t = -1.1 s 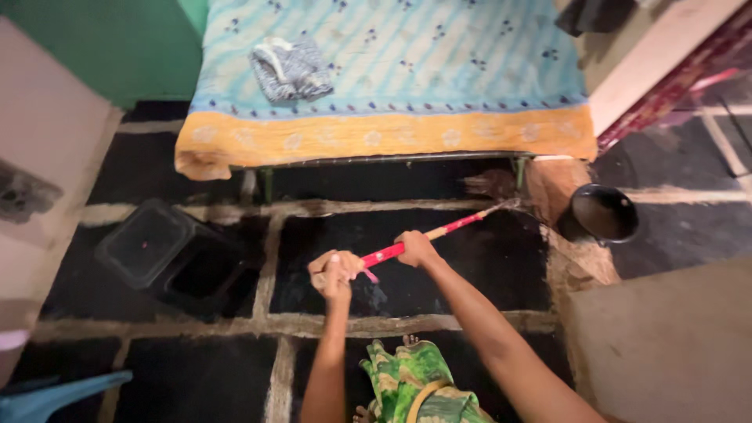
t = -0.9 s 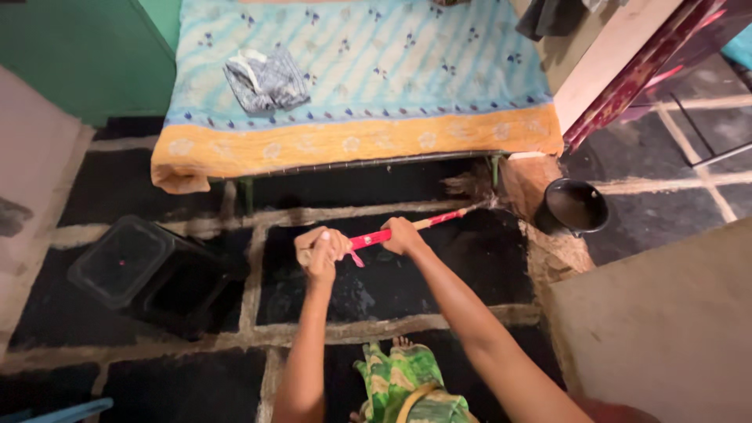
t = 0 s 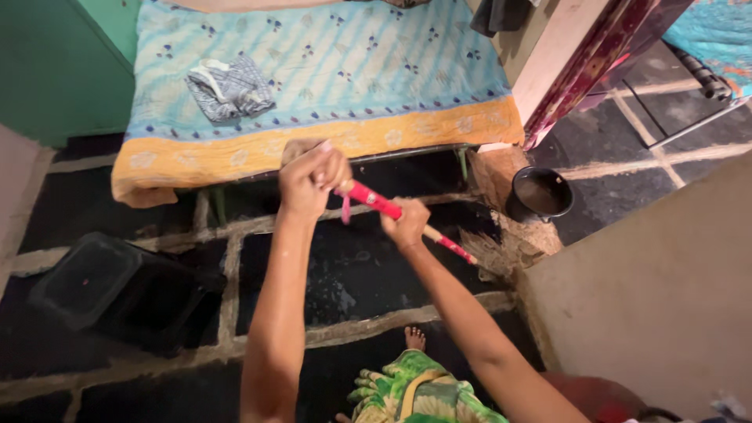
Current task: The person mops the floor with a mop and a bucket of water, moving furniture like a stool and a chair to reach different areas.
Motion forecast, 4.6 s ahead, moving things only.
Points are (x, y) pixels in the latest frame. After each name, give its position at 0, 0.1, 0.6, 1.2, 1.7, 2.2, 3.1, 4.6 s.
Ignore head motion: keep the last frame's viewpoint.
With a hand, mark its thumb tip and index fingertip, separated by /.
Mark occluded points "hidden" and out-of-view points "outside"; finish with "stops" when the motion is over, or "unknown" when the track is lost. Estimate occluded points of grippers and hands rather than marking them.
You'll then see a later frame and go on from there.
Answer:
red-handled string mop: (428, 230) (442, 211) (514, 127) (478, 132) (305, 234) (51, 404) (324, 275) outside
left hand: (328, 141)/(314, 175) (376, 124)/(357, 155) (555, 140)/(538, 142) (487, 87)/(467, 107) (214, 286)/(184, 298) outside (137, 303)/(164, 319) outside
right hand: (385, 207)/(392, 212) (408, 191)/(416, 197) (498, 146)/(502, 148) (448, 138)/(452, 143) (287, 236)/(297, 243) (85, 405)/(96, 390) (310, 286)/(312, 283) outside

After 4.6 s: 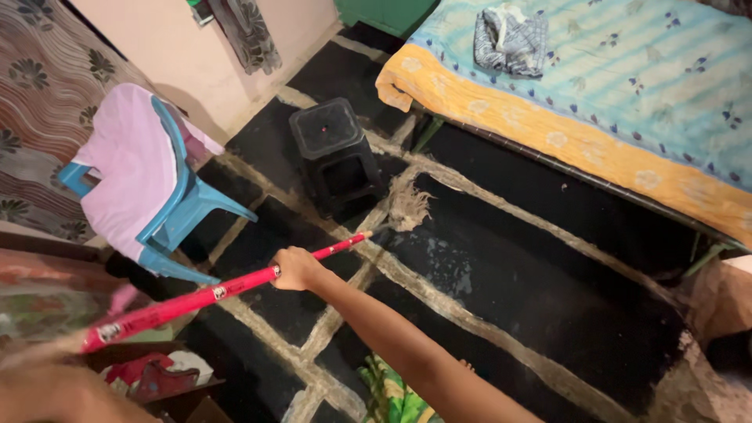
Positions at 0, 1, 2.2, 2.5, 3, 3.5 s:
red-handled string mop: (294, 267) (536, 316) (228, 259) (272, 260) (511, 322) (721, 354)
left hand: outside (463, 246)/(446, 262) (80, 309)/(123, 301) (65, 263)/(108, 265) (408, 219)/(405, 240) (748, 286)/(699, 288)
right hand: (272, 278)/(278, 275) (527, 302)/(530, 309) (204, 266)/(215, 260) (267, 266)/(280, 261) (497, 313)/(496, 311) (681, 326)/(677, 340)

